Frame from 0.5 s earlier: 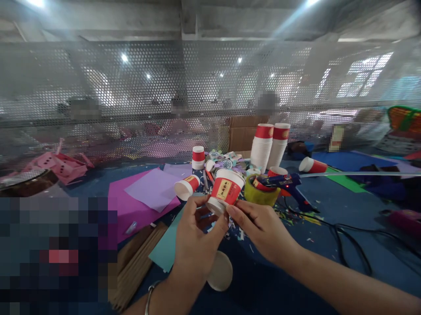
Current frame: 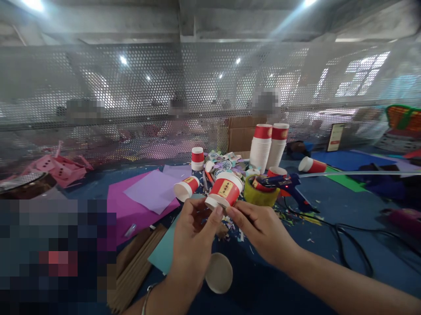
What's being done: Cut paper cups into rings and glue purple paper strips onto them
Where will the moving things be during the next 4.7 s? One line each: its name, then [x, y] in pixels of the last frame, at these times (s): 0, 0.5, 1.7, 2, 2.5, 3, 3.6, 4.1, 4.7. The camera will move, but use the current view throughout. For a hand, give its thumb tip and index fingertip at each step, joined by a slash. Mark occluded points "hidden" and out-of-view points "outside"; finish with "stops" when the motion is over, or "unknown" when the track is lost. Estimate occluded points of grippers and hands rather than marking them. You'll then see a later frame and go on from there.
red and white paper cup body: [226, 189] [230, 207] [231, 207] [230, 208] [232, 211] [232, 205] [252, 142] [264, 120] [263, 133]
white paper cup base: [214, 204] [214, 207] [215, 209] [214, 210] [208, 208] [195, 207] [200, 211] stops
small dark metal snips: hidden hidden hidden hidden [242, 198] [247, 199] [274, 136] hidden hidden
left hand: [222, 205]/[215, 202] [222, 207]/[210, 204] [226, 213]/[212, 204] [226, 213]/[211, 205] [209, 205]/[203, 195] [193, 198]/[202, 195] [212, 207]/[210, 204] [213, 210]/[210, 206] [216, 204]/[207, 202]
right hand: [227, 209]/[237, 227] [228, 210]/[239, 228] [229, 210]/[238, 228] [228, 212]/[238, 230] [237, 195]/[247, 213] [237, 202]/[242, 209] [261, 137]/[266, 148] [262, 106]/[271, 114] [251, 125]/[252, 129]

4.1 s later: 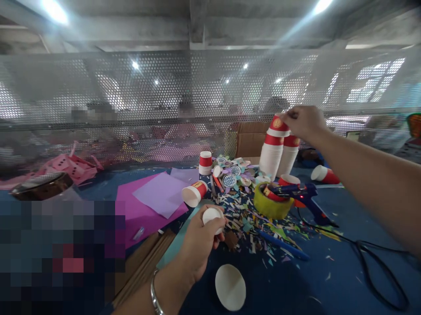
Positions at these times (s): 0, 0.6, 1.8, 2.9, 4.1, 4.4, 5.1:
red and white paper cup body: [279, 126] [278, 138] stops
white paper cup base: [212, 220] [214, 218] [231, 247] [239, 231] [245, 233] [244, 240] [245, 241]
small dark metal snips: hidden hidden [248, 222] [253, 224] [253, 229] [257, 234] [262, 213]
left hand: [226, 218]/[223, 213] [232, 212]/[221, 209] [225, 216]/[234, 221] [229, 216]/[242, 218] [226, 224]/[223, 214] [242, 239]/[243, 224] [247, 234]/[235, 238]
right hand: [278, 112]/[286, 120] [267, 131]/[267, 135] [238, 223]/[245, 236] [245, 229]/[249, 234] [250, 238]/[256, 247] [247, 255]/[253, 256] [250, 234]/[250, 226]

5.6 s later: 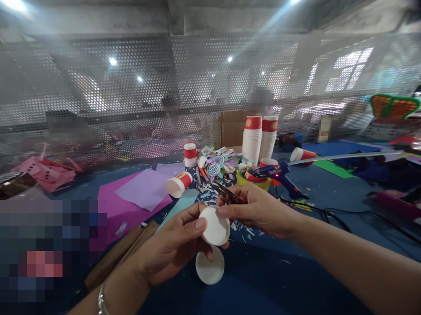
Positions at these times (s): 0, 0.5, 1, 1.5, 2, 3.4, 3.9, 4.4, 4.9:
white paper cup base: [214, 226] [197, 204] [197, 203] [197, 205] [197, 205] [200, 207] stops
small dark metal snips: [228, 194] [216, 208] stops
left hand: [210, 220]/[222, 219] [211, 212]/[197, 190] [208, 214]/[199, 190] [208, 214]/[200, 192] [206, 214]/[200, 192] [209, 218]/[206, 194] stops
right hand: [215, 216]/[219, 211] [216, 198]/[224, 215] [211, 220]/[212, 224] [209, 222]/[217, 230] [211, 222]/[220, 232] [212, 220]/[225, 232] stops

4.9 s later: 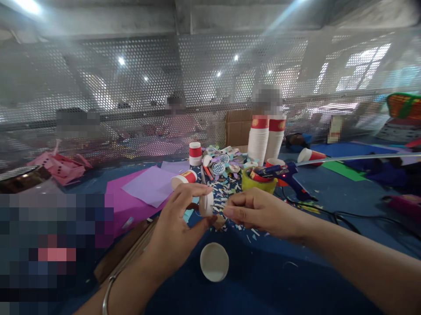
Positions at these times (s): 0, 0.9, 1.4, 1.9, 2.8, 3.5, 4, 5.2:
white paper cup base: [207, 205] [211, 225] [216, 238] [216, 235] [216, 238] [211, 215] stops
small dark metal snips: [221, 207] [236, 206] [237, 209] [238, 206] [234, 205] [233, 205] [233, 208] [233, 210]
left hand: [213, 216]/[213, 194] [220, 225]/[218, 228] [227, 228]/[225, 237] [230, 228]/[225, 239] [231, 231]/[222, 243] [218, 212]/[218, 215] [214, 213]/[218, 217] [214, 215]/[217, 225]
right hand: [220, 215]/[232, 229] [220, 220]/[230, 215] [219, 225]/[227, 223] [220, 226]/[228, 221] [224, 230]/[228, 223] [222, 212]/[221, 207] [221, 220]/[220, 208] [225, 221]/[224, 216]

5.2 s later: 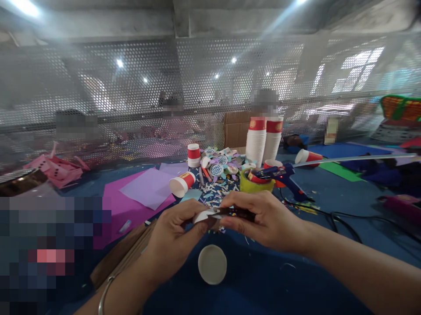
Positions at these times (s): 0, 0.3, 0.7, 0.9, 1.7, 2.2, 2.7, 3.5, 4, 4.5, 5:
white paper cup base: [207, 218] [208, 223] [207, 225] [206, 221] [212, 228] [211, 225] [208, 221] [208, 205] [202, 201] stops
small dark metal snips: [230, 212] [229, 212] [230, 210] [234, 199] [229, 207] [232, 207] [232, 201] [224, 206] [225, 209] [224, 212] [223, 214]
left hand: [211, 218]/[214, 227] [216, 222]/[214, 233] [218, 221]/[213, 232] [215, 215]/[212, 217] [225, 228]/[213, 218] [206, 200]/[212, 214] [207, 197]/[219, 214] [219, 219]/[211, 190] [212, 212]/[204, 188] [209, 215]/[207, 189] [211, 218]/[208, 189]
right hand: [222, 223]/[222, 218] [223, 222]/[221, 219] [220, 216]/[223, 217] [219, 204]/[225, 204] [212, 221]/[220, 217] [214, 222]/[220, 217] [216, 208]/[221, 211] [220, 195]/[225, 208] [215, 216]/[218, 220] [216, 219]/[219, 227] [216, 220]/[218, 229]

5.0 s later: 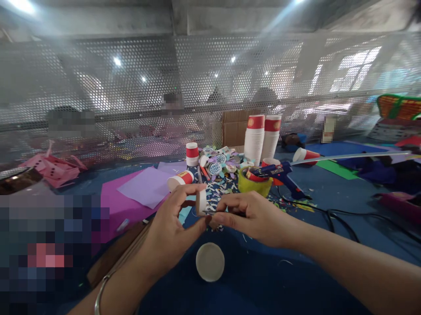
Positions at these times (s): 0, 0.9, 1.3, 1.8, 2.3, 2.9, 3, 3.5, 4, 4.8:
white paper cup base: [201, 202] [202, 205] [201, 206] [202, 204] [206, 227] [207, 237] [208, 239] [208, 238] [209, 243] [207, 217]
small dark metal snips: [221, 212] [215, 208] [216, 209] [218, 207] [226, 209] [229, 212] [230, 212] [228, 211] [226, 208] [225, 203]
left hand: [209, 215]/[205, 187] [205, 215]/[209, 193] [204, 216]/[209, 194] [208, 215]/[206, 190] [218, 224]/[218, 233] [216, 236]/[213, 241] [219, 236]/[214, 243] [220, 239]/[217, 237] [228, 244]/[218, 244] [212, 210]/[214, 217]
right hand: [214, 218]/[215, 227] [213, 215]/[222, 224] [214, 217]/[222, 226] [214, 210]/[228, 219] [217, 221]/[218, 217] [214, 229]/[219, 228] [214, 232]/[221, 229] [216, 236]/[223, 230] [220, 233]/[225, 232] [215, 216]/[219, 211]

